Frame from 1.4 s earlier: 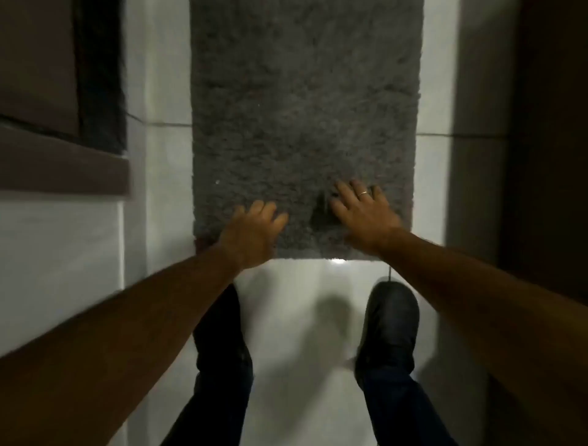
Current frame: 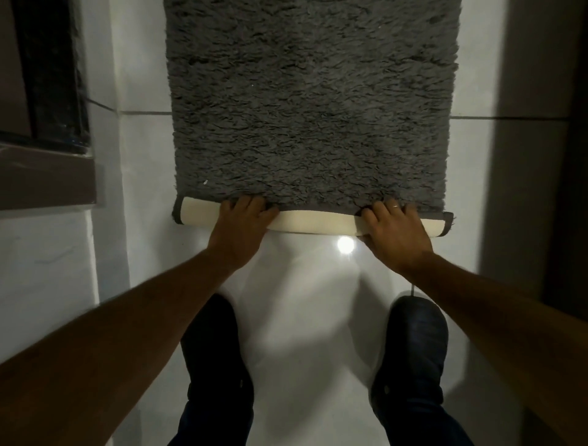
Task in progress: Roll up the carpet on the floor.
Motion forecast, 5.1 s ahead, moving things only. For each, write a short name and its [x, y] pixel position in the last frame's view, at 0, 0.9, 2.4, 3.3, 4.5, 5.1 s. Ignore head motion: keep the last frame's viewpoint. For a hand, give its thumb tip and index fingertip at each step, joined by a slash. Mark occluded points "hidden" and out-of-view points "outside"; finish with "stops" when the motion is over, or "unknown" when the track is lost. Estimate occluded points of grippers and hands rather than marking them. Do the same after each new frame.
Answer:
gray shaggy carpet with cream backing: [312, 124] [311, 103] [308, 88] [312, 109] [307, 170] [300, 227]
left hand: [257, 234]/[267, 213] [266, 207]/[268, 180] [261, 188]/[273, 154] [271, 228]/[263, 155] [279, 226]/[258, 150] [265, 249]/[275, 196]
right hand: [367, 237]/[372, 219] [366, 202]/[372, 195] [361, 191]/[366, 153] [340, 205]/[367, 151] [334, 236]/[354, 167] [338, 259]/[345, 215]

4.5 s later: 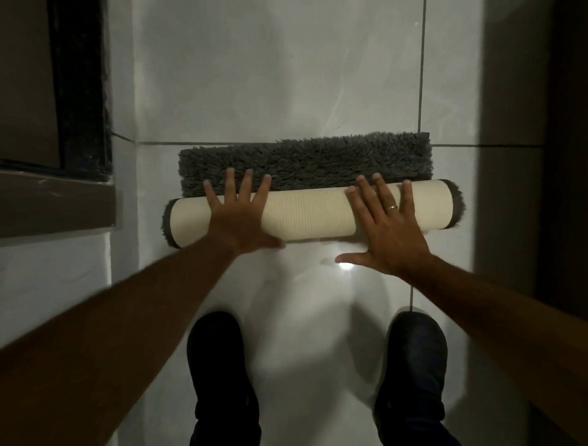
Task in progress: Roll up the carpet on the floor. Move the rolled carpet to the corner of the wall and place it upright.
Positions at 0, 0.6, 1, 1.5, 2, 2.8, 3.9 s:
gray shaggy carpet with cream backing: [311, 195] [306, 247] [303, 246] [305, 235] outside hidden hidden
left hand: [284, 245]/[265, 176] [272, 268]/[280, 217] [273, 264]/[282, 206] [278, 253]/[280, 197] unknown
right hand: [336, 254]/[353, 191] [341, 276]/[346, 235] [318, 259]/[322, 198] [298, 261]/[305, 211] outside unknown

